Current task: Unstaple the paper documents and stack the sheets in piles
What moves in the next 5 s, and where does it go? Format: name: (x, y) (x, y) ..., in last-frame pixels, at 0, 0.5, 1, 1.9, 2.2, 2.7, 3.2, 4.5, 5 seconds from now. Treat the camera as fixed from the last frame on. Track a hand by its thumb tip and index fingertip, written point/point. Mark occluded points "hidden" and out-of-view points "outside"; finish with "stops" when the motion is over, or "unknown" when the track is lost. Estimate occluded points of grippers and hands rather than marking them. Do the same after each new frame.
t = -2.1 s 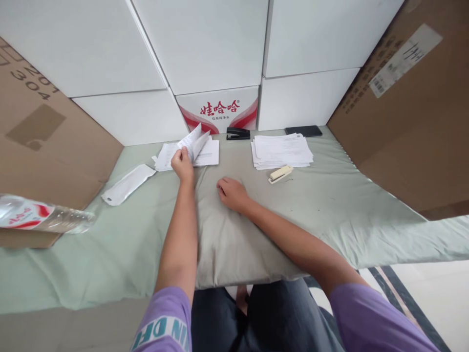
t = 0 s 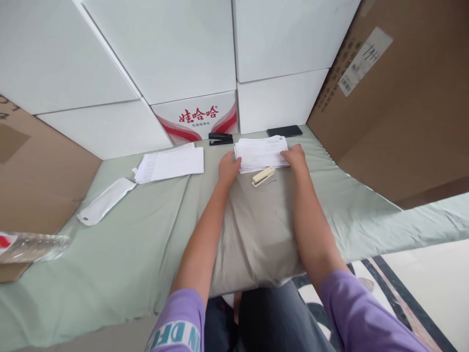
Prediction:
thick stack of white papers: (261, 153) (261, 152) (260, 151) (235, 137) (185, 156) (161, 161) (147, 162) stops
left hand: (240, 158)/(236, 153) (241, 159)/(242, 159) (241, 158)/(241, 159) (216, 138)/(220, 139) (179, 158)/(179, 153) (158, 161)/(148, 153) (198, 171)/(197, 163) (171, 160)/(168, 160) (173, 159)/(173, 155)
right hand: (283, 155)/(289, 148) (283, 158)/(288, 150) (287, 149)/(284, 143) (268, 136)/(266, 133) (218, 155)/(222, 151) (193, 186)/(192, 177) (196, 195)/(193, 192) (212, 175)/(210, 169) (212, 172)/(212, 167)

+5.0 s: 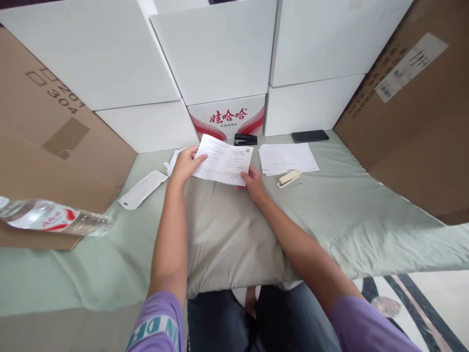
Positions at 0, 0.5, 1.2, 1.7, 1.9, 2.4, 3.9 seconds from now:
printed text document: (223, 161) (228, 149) (257, 136) (253, 142) (240, 148) (224, 162) (241, 184)
left hand: (207, 156)/(205, 152) (204, 147)/(206, 141) (224, 167)/(222, 162) (197, 151)/(199, 158) (191, 147)/(197, 152) (237, 169)/(238, 165) (224, 185)/(224, 181)
right hand: (241, 170)/(240, 166) (244, 161)/(240, 157) (263, 154)/(265, 152) (260, 154)/(262, 148) (251, 157)/(250, 152) (243, 165)/(242, 162) (265, 188)/(262, 192)

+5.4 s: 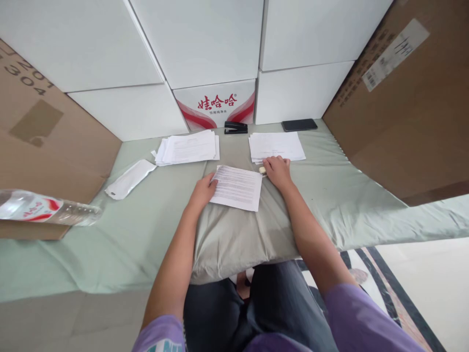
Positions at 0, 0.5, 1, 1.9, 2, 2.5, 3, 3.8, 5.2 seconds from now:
printed text document: (237, 188) (236, 187) (235, 186) (229, 188) (229, 188) (229, 189) (228, 189) (227, 192) (290, 134)
cream stapler: (265, 170) (261, 172) (262, 170) (262, 169) (263, 169) (262, 170) (260, 170) (265, 168) (274, 168)
left hand: (217, 180)/(220, 177) (216, 180)/(220, 177) (213, 178)/(207, 166) (259, 171)/(256, 169) (260, 171)/(256, 169) (261, 172)/(257, 171) (260, 171)/(255, 172) (254, 175)/(254, 176) (229, 165)/(229, 163)
right hand: (264, 161)/(265, 168) (262, 162)/(262, 170) (261, 161)/(261, 167) (260, 162)/(260, 167) (260, 162)/(260, 167) (259, 163)/(259, 166) (261, 162)/(260, 166) (270, 157)/(267, 162) (307, 144)/(309, 142)

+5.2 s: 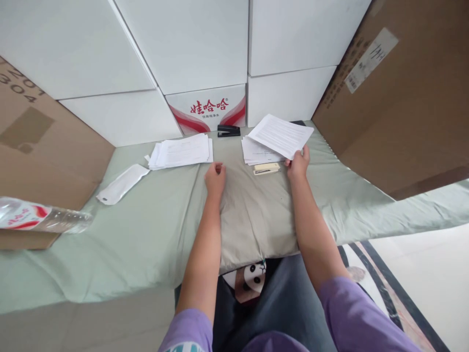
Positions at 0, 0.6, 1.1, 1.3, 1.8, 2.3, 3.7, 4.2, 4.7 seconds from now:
printed text document: (281, 135) (281, 132) (280, 126) (282, 126) (283, 122) (293, 117) (273, 145) (270, 146) (269, 147)
left hand: (223, 167)/(223, 165) (224, 168)/(225, 167) (240, 163)/(240, 157) (247, 160)/(248, 152) (248, 154)/(247, 157) (241, 146)/(240, 149) unknown
right hand: (297, 144)/(299, 143) (292, 149)/(302, 138) (287, 150)/(296, 146) (287, 150)/(295, 146) (290, 150)/(299, 140) (305, 143)/(315, 135) (299, 141)/(300, 137) (288, 145)/(300, 137) (285, 153)/(295, 142)

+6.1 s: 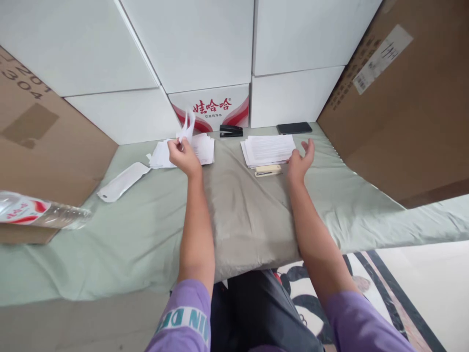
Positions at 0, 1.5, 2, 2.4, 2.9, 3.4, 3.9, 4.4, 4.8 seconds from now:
paper document with QR codes: hidden (259, 141) (256, 144) (229, 166) (229, 165) (231, 170) (227, 169) (229, 166) (229, 166)
left hand: (181, 137)/(187, 139) (197, 156)/(200, 158) (187, 153)/(193, 161) (232, 179)/(237, 175) (210, 165)/(194, 149) (212, 169)/(211, 165) (213, 171)/(212, 167) stops
right hand: (295, 147)/(308, 136) (273, 155)/(275, 148) (269, 157)/(269, 149) (249, 163)/(242, 165) (250, 168)/(248, 165) (250, 167)/(249, 165) (249, 168)/(248, 172) stops

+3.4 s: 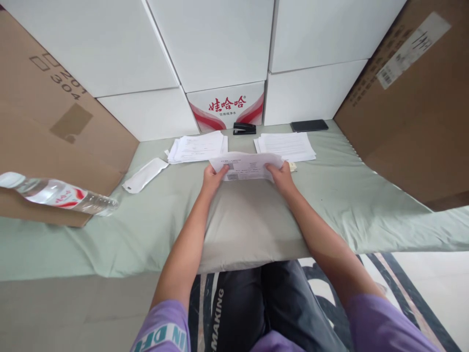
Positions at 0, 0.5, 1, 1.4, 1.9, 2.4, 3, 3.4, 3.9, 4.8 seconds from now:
paper document with QR codes: (245, 166) (241, 166) (243, 162) (243, 162) (244, 165) (241, 181) stops
cream stapler: (292, 166) (292, 166) (292, 166) (292, 166) (279, 165) (276, 168) stops
left hand: (228, 165)/(226, 162) (228, 167)/(227, 163) (228, 166)/(229, 163) (227, 166)/(228, 164) (223, 166)/(225, 165) (224, 175)/(226, 176) (226, 175)/(228, 177) stops
right hand: (265, 164)/(263, 163) (263, 165)/(262, 169) (265, 166)/(261, 169) (262, 167)/(259, 169) (284, 154)/(281, 152) (280, 163)/(275, 162) (277, 163)/(272, 166) (278, 163)/(273, 165) (278, 163)/(273, 165) (273, 163)/(270, 166)

